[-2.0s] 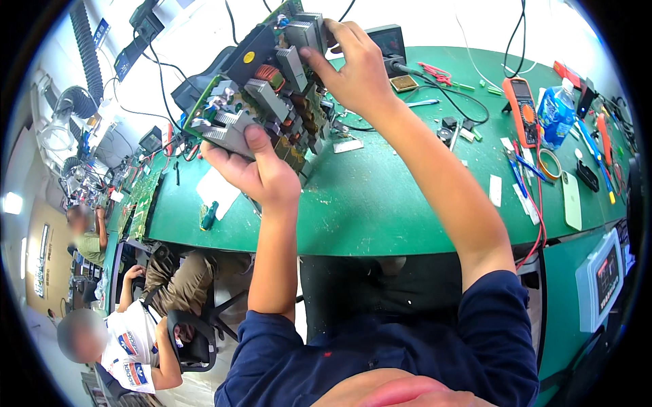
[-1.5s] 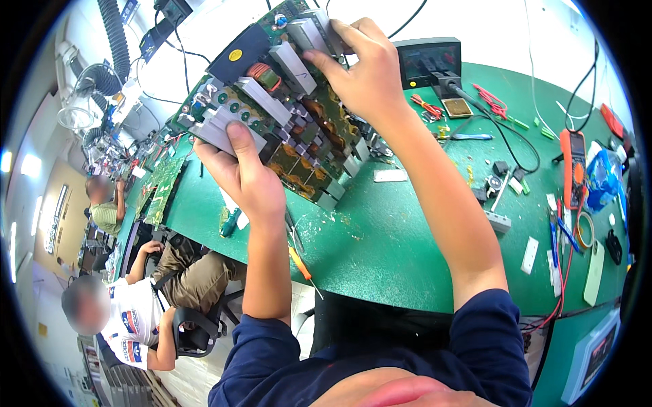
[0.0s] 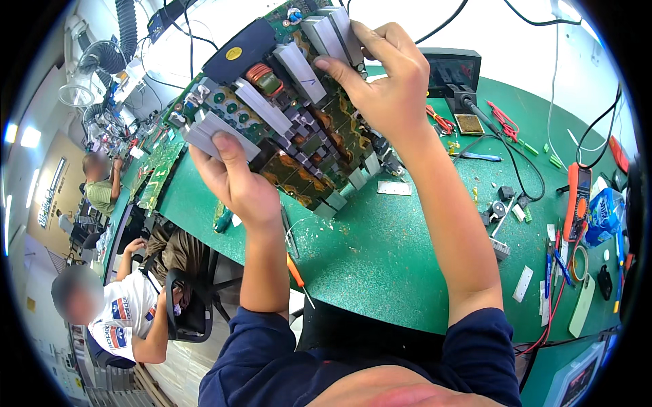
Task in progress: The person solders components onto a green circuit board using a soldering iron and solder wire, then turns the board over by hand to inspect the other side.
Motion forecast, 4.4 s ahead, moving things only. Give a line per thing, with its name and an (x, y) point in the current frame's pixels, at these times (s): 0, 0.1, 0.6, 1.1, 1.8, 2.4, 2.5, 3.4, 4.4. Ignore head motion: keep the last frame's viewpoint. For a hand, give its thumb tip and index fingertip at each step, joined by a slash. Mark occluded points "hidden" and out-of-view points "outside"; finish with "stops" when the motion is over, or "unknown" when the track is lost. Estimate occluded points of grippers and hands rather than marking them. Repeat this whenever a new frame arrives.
green circuit board with heat sinks: (285, 110) (284, 113) (293, 120) (295, 120) (289, 122) (287, 125) (289, 126) (289, 131) (292, 134)
left hand: (216, 136)/(211, 115) (208, 136)/(208, 116) (201, 148)/(209, 124) (203, 153)/(209, 126) (208, 152)/(214, 126) (206, 169)/(207, 135) (205, 168)/(206, 134) (208, 185)/(205, 151) (205, 177)/(213, 145)
right hand: (323, 62)/(351, 27) (323, 62)/(352, 24) (350, 36)/(343, 29) (349, 54)/(350, 34) (354, 56)/(355, 39) (340, 85)/(354, 47) (349, 77)/(359, 47) (364, 68)/(361, 44) (373, 95)/(362, 57)

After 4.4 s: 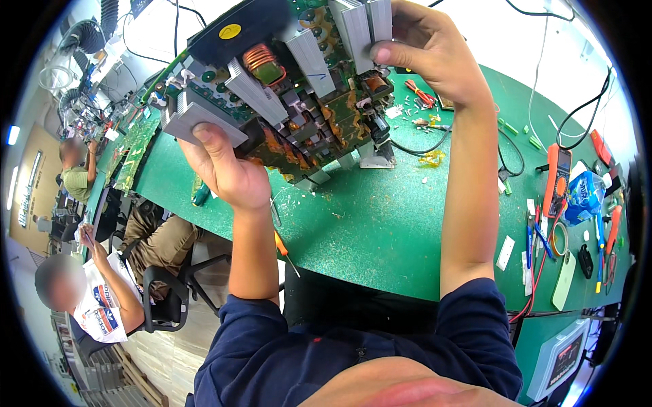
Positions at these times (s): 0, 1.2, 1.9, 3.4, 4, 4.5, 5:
green circuit board with heat sinks: (285, 90) (309, 101) (295, 149) (426, 238) (436, 212) (408, 201) (398, 209)
left hand: (193, 132)/(201, 102) (229, 183)/(206, 140) (260, 230)/(249, 202) (402, 334)/(406, 340) (430, 324)/(430, 327) (430, 297)/(438, 293) (424, 307)/(436, 299)
right hand: (366, 57)/(357, 23) (392, 78)/(388, 24) (504, 195)/(517, 162) (499, 284)/(495, 269) (516, 239)/(512, 225) (494, 199)/(481, 190) (486, 202)/(479, 200)

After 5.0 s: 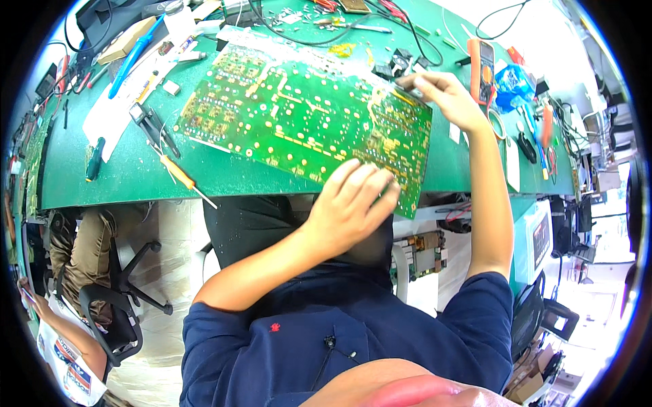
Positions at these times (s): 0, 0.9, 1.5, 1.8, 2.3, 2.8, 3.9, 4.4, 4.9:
green circuit board with heat sinks: (311, 117) (314, 120) (317, 121) (312, 120) (326, 120) stops
soldering iron: hidden outside outside (491, 54) (473, 67) (477, 65) (518, 102) (475, 92) (477, 104)
thin solder wire: (161, 142) (161, 142) (161, 142) (161, 142) (163, 150) (164, 155) hidden hidden (396, 74)
left hand: (380, 203)/(391, 188) (399, 198)/(409, 184) (398, 199)/(407, 183) (397, 196)/(412, 184) (193, 154)/(202, 132) (163, 134)/(163, 125) (348, 48)/(350, 40) (367, 58)/(367, 50) (364, 63)/(373, 58)
right hand: (414, 82)/(403, 85) (381, 9)/(384, 11) outside (502, 66)/(496, 54) (505, 76)/(490, 72) (503, 73)/(489, 64) (507, 76)/(488, 70) (499, 86)/(491, 93) (509, 101)/(494, 95)

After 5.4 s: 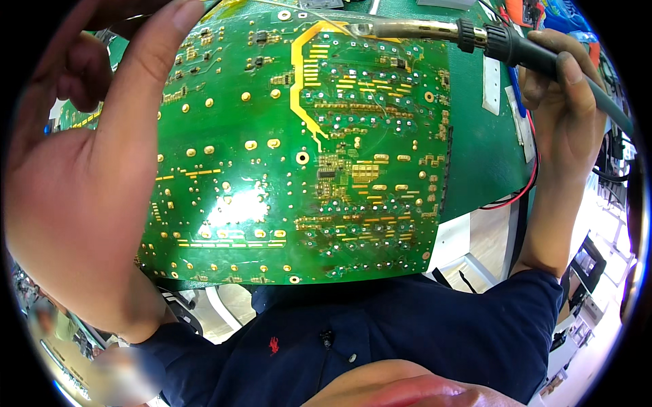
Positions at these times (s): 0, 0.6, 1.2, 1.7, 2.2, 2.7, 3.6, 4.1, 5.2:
soldering iron: (504, 45) (500, 54) (504, 56) (505, 52) (502, 34) (495, 34) (494, 35) (478, 38) (482, 44)
thin solder wire: (290, 8) (306, 20) (310, 25) (285, 29) (225, 73) (195, 60) (249, 34) (257, 11) (268, 14)
left hand: (151, 35)/(151, 16) (190, 33)/(181, 19) (213, 28)/(207, 5) (181, 34)/(177, 12) (101, 59)/(105, 40) (100, 37)/(118, 28) (181, 37)/(167, 40) (188, 10)/outside (194, 23)/(190, 3)
right hand: (572, 66)/(530, 30) (564, 78)/(525, 38) (564, 87)/(535, 51) (561, 74)/(525, 35) (557, 50)/(525, 24) (546, 49)/(520, 25) (544, 47)/(515, 27) (544, 48)/(505, 27) (554, 65)/(516, 34)

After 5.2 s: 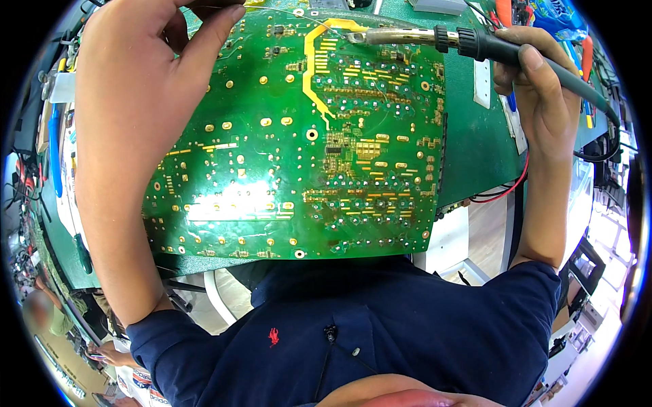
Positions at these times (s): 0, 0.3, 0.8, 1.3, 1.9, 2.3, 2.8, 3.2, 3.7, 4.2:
soldering iron: (471, 43) (471, 43) (471, 44) (470, 42) (468, 43) (464, 45) (462, 47) (472, 49) (483, 44) (490, 40)
thin solder wire: (290, 13) (293, 14) (295, 17) (293, 13) (294, 13) (297, 16) (291, 16) (298, 16) (281, 28) (281, 37)
left hand: (228, 14)/outside (229, 14)/outside (230, 18)/outside (222, 17)/outside (223, 15)/outside (228, 13)/outside (224, 19)/outside (237, 16)/(239, 5) (228, 7)/(230, 8) (224, 8)/(219, 4)

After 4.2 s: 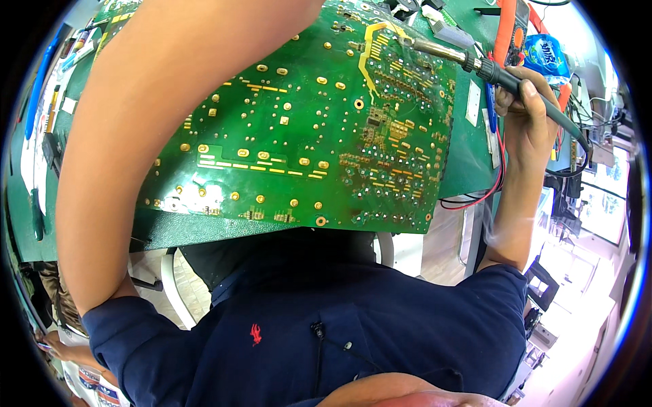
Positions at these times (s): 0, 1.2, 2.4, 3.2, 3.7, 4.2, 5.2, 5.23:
thin solder wire: (369, 15) (373, 21) (384, 20) (386, 23) (387, 25) (383, 22) stops
left hand: outside outside outside outside (291, 0)/outside outside outside outside

